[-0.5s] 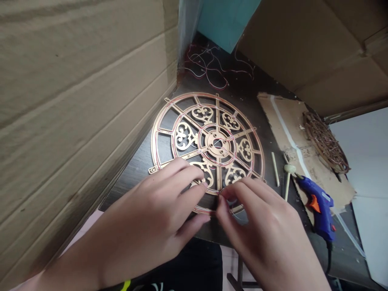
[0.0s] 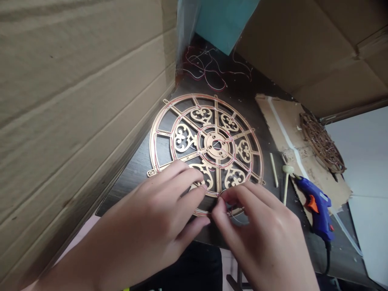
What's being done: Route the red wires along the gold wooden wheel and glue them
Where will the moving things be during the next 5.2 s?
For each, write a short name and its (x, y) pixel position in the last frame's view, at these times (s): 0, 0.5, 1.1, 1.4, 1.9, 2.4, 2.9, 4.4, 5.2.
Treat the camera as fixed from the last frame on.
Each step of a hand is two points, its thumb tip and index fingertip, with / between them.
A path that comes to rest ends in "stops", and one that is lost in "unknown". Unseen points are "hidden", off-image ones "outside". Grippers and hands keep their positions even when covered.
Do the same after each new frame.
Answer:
gold wooden wheel: (217, 145) (217, 145) (217, 145) (220, 147) (229, 151) stops
thin red and white wire: (223, 202) (222, 202) (220, 198) (224, 206) (221, 214) (221, 219) (223, 212) (212, 208) (212, 205)
left hand: (204, 206)/(211, 194) (203, 207)/(211, 195) (205, 207)/(212, 194) (200, 202)/(214, 188) (193, 204)/(214, 182) (193, 204)/(215, 184) (185, 199)/(215, 178) (197, 196)/(208, 194) (197, 196)/(205, 201)
right hand: (228, 199)/(227, 215) (227, 198)/(227, 212) (232, 198)/(225, 203) (231, 190)/(222, 198) (224, 192)/(222, 203) (225, 196)/(224, 202) (232, 188)/(226, 194) (226, 198)/(218, 201) (225, 190)/(212, 195)

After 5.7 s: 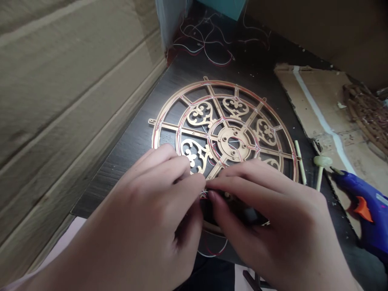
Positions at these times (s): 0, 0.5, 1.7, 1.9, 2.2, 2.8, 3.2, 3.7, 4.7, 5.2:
thin red and white wire: (207, 209) (204, 218) (208, 208) (214, 201) (215, 189) (232, 164) (245, 153) (249, 151) (213, 174) (217, 164)
right hand: (224, 189)/(208, 192) (221, 187)/(246, 228) (224, 176)/(225, 188) (230, 170)/(230, 182) (243, 154)/(244, 167) (288, 126)/(283, 130) (306, 114)/(300, 116) (310, 109)/(308, 104) (240, 172)/(228, 176) (242, 150)/(241, 159)

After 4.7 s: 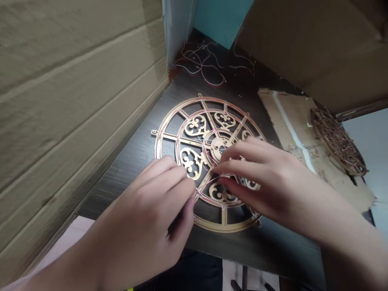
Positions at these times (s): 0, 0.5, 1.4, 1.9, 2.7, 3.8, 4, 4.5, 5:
gold wooden wheel: (222, 150) (222, 150) (222, 150) (222, 150) (222, 150) (221, 160) (221, 161) (222, 159) (225, 165)
thin red and white wire: (207, 179) (211, 171) (211, 173) (196, 183) (194, 181) (187, 187) (186, 184) (184, 185) (184, 180)
left hand: (188, 200)/(190, 211) (188, 200)/(189, 213) (192, 201)/(193, 209) (174, 201)/(189, 201) (172, 210)/(194, 209) (169, 188)/(160, 203) (167, 188)/(163, 198) (174, 187)/(180, 195) (175, 185)/(169, 199)
right hand: (228, 178)/(219, 181) (231, 159)/(230, 167) (231, 159)/(232, 159) (208, 187)/(199, 190) (201, 180)/(202, 188) (193, 183)/(193, 190) (196, 182)/(198, 191) (189, 182)/(196, 192) (196, 185)/(193, 187)

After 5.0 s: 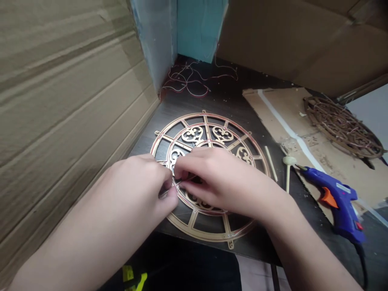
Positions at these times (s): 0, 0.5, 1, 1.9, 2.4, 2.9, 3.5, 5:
gold wooden wheel: (209, 162) (212, 161) (210, 156) (210, 156) (213, 158) (217, 158) (217, 156) (217, 154)
thin red and white wire: (175, 179) (178, 184) (190, 175) (191, 171) (194, 167) (196, 166) (196, 164) (193, 171)
left hand: (168, 184)/(164, 196) (171, 186)/(177, 190) (173, 185)/(183, 185) (180, 173)/(188, 178) (187, 171)/(193, 179) (188, 170)/(192, 179) (186, 171)/(191, 178) (182, 167)/(189, 173)
right hand: (184, 181)/(182, 184) (190, 183)/(190, 191) (201, 176)/(202, 181) (200, 165)/(200, 169) (201, 163)/(198, 166) (204, 164)/(202, 167) (204, 160)/(203, 163) (203, 178)/(196, 179)

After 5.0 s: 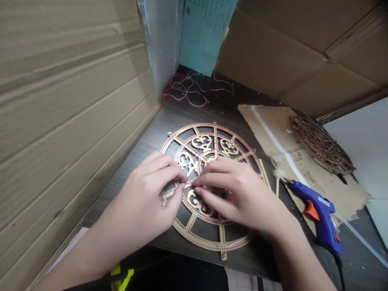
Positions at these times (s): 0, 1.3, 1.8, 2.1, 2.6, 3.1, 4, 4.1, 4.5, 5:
thin red and white wire: (191, 184) (191, 178) (189, 178) (190, 174) (189, 169) (189, 170) (191, 174) stops
left hand: (180, 180)/(187, 186) (185, 184)/(190, 184) (184, 183)/(190, 184) (181, 178)/(188, 180) (179, 177)/(187, 176) (179, 180)/(185, 178) (183, 182)/(190, 181) stops
right hand: (201, 191)/(193, 192) (204, 184)/(198, 196) (201, 182)/(198, 195) (207, 182)/(204, 194) (198, 174)/(196, 176) (198, 167)/(199, 175) stops

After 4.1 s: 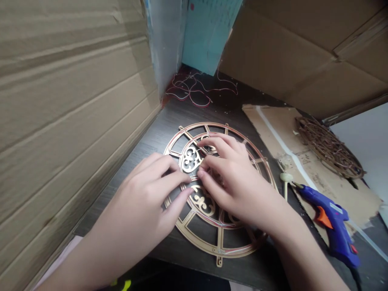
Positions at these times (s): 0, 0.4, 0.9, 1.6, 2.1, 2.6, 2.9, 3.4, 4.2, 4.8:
thin red and white wire: (195, 176) (195, 178) (194, 179) (197, 178) (198, 178) (202, 176) (202, 177) (204, 175) (203, 177) (207, 175)
right hand: (203, 171)/(203, 180) (203, 171)/(204, 178) (204, 172)/(205, 180) (208, 174)/(209, 182) (208, 173)/(212, 181) (212, 173)/(213, 179) stops

